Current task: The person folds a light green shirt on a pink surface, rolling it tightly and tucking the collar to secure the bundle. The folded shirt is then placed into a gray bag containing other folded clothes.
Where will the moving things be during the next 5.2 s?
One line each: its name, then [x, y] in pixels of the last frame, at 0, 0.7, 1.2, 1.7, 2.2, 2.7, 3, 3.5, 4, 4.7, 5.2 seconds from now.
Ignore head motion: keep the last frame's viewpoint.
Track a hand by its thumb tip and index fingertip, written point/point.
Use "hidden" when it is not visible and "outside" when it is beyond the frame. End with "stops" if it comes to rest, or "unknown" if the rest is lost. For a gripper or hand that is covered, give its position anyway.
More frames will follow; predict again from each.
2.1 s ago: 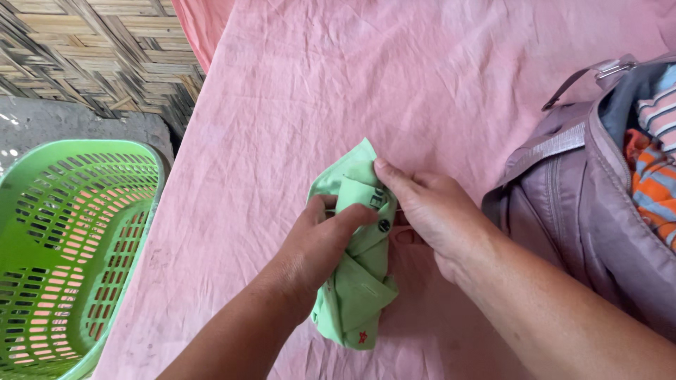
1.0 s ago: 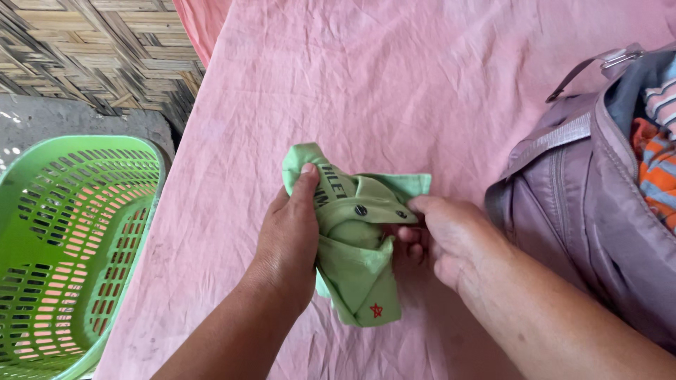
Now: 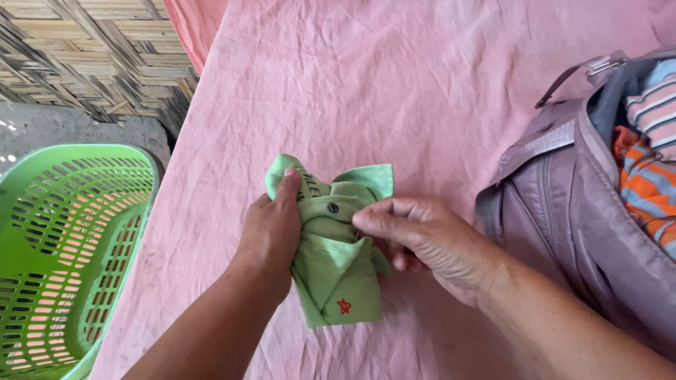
light green shirt: [335, 239] [336, 240] [339, 237] [337, 236] [333, 240] [331, 239] [328, 243] [317, 249] [303, 246] [308, 251] [313, 247]
left hand: [290, 167]/[311, 194] [291, 169]/[294, 190] [301, 168]/[309, 189] [293, 174]/[312, 195] [295, 169]/[310, 189] [284, 175]/[309, 190] [281, 185]/[302, 202] [297, 202]/[290, 215] [274, 208]/[255, 213] [308, 236]/[315, 221] [308, 235]/[312, 232]
right hand: [361, 217]/[352, 229] [379, 220]/[376, 225] [373, 212]/[373, 216] [348, 216]/[348, 206] [349, 225]/[342, 201] [349, 223]/[349, 208] [345, 234]/[342, 220] [341, 244]/[332, 233] [308, 257]/[301, 235] [317, 255]/[315, 241] [321, 246]/[326, 231]

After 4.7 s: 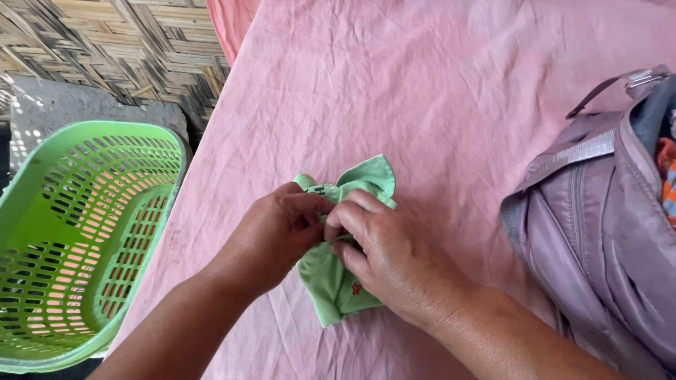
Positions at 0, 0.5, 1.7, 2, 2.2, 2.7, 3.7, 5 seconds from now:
light green shirt: [330, 245] [335, 241] [344, 241] [344, 241] [344, 242] [346, 244] [346, 246] [344, 252]
left hand: [330, 231]/[337, 216] [330, 230]/[334, 227] [339, 228]/[339, 224] [330, 226]/[334, 225] [330, 226]/[333, 225] [338, 225]/[336, 227] [337, 225]/[336, 229] [339, 234]/[339, 234]
right hand: [339, 250]/[339, 236] [344, 241]/[349, 227] [348, 227]/[351, 216] [347, 225]/[346, 216] [349, 226]/[346, 218] [350, 222]/[349, 223] [348, 224]/[345, 227] [348, 241]/[352, 233]

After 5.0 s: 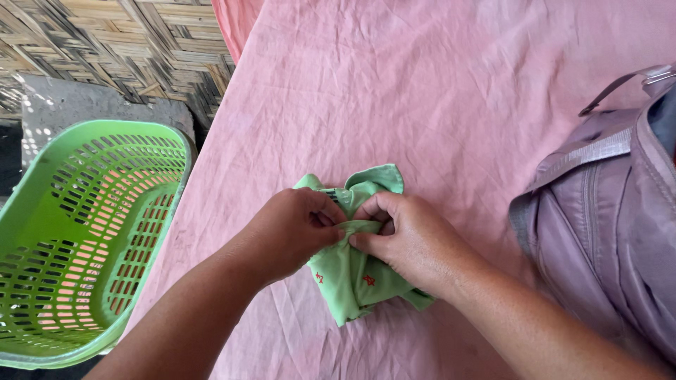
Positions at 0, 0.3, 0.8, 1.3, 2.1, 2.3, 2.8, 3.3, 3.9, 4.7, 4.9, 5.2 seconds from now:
left hand: [342, 233]/[342, 233] [340, 223]/[339, 228] [337, 233]/[345, 226] [341, 243]/[351, 229] [349, 224]/[351, 221] [344, 227]/[348, 221] [347, 225]/[344, 221] [359, 230]/[349, 230] [343, 225]/[342, 228] [342, 225]/[346, 231] [344, 223]/[347, 229] [347, 222]/[348, 229]
right hand: [351, 241]/[355, 232] [352, 245]/[361, 237] [356, 242]/[356, 226] [355, 247]/[358, 229] [362, 225]/[367, 218] [359, 226]/[365, 224] [358, 226]/[360, 235] [357, 225]/[361, 234] [358, 230]/[355, 235] [356, 238]/[354, 234] [356, 233]/[355, 234] [358, 235]/[354, 226]

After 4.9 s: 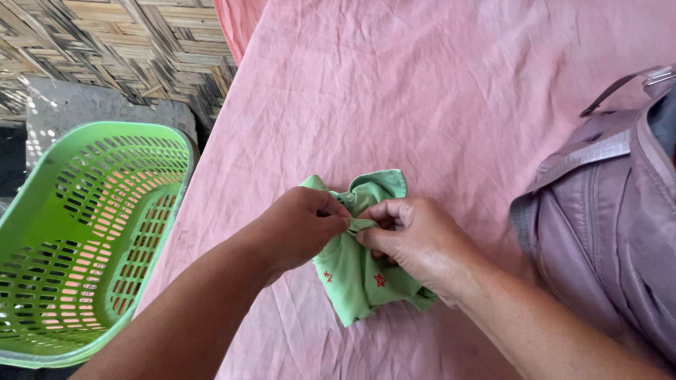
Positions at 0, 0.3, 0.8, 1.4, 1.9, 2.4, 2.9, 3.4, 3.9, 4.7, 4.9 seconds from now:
light green shirt: [357, 249] [356, 249] [357, 248] [355, 249] [356, 250] [356, 244] [354, 241] [356, 240] [349, 231] [366, 243] [368, 245]
left hand: [346, 224]/[349, 230] [349, 223]/[349, 230] [350, 226]/[348, 229] [349, 227]/[347, 229] [356, 236]/[351, 233] [348, 227]/[348, 210] [343, 230]/[299, 226] [355, 230]/[344, 233] [355, 188]/[353, 201] [368, 263]/[337, 155] [365, 276]/[357, 204]
right hand: [357, 234]/[357, 235] [360, 236]/[356, 227] [365, 236]/[361, 230] [365, 238]/[359, 230] [362, 231]/[359, 235] [371, 225]/[380, 216] [370, 228]/[371, 218] [371, 223]/[371, 216] [375, 212]/[379, 210] [381, 244]/[351, 179] [383, 249]/[371, 193]

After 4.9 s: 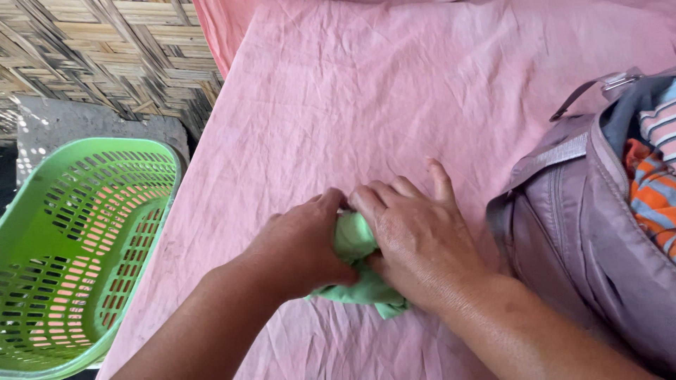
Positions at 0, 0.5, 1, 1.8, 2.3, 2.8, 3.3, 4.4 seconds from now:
light green shirt: [355, 251] [357, 236] [347, 213] [326, 243] [327, 253] [333, 243] [337, 244] [340, 238]
left hand: [353, 282]/[344, 212] [344, 245]/[330, 188] [343, 240]/[355, 274] [284, 220]/[315, 221] [299, 244]/[277, 230] [340, 297]/[330, 271] [323, 274]/[332, 251] [322, 245]/[334, 232]
right hand: [370, 255]/[357, 201] [377, 228]/[363, 184] [375, 214]/[388, 169] [356, 291]/[342, 256] [367, 312]/[347, 279] [361, 308]/[349, 264] [355, 298]/[354, 244] [364, 285]/[359, 238]

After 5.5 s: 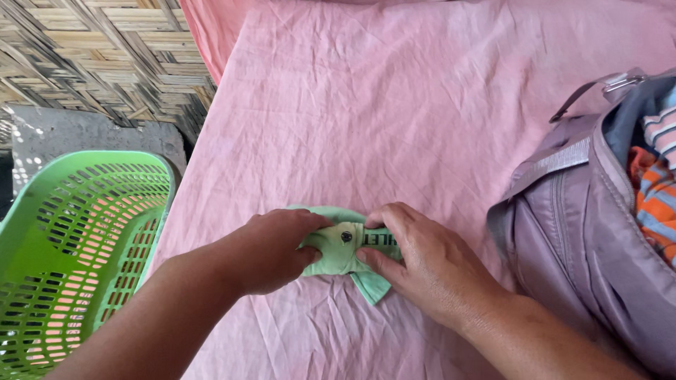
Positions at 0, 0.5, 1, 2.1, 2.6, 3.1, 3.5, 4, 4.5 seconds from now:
light green shirt: [343, 247] [345, 258] [349, 260] [354, 227] [358, 221] [352, 202] [348, 190] [348, 194] [355, 214]
left hand: [317, 260]/[332, 228] [321, 260]/[325, 234] [313, 263]/[327, 240] [339, 271]/[335, 199] [323, 263]/[323, 197] [329, 248]/[312, 204] [340, 225]/[313, 198] [339, 220]/[319, 202] [352, 225]/[348, 223]
right hand: [363, 254]/[372, 221] [375, 251]/[368, 231] [417, 240]/[407, 225] [397, 245]/[402, 216] [402, 236]/[396, 247] [399, 214]/[388, 239] [405, 224]/[391, 246] [389, 214]/[379, 208] [393, 204]/[377, 206]

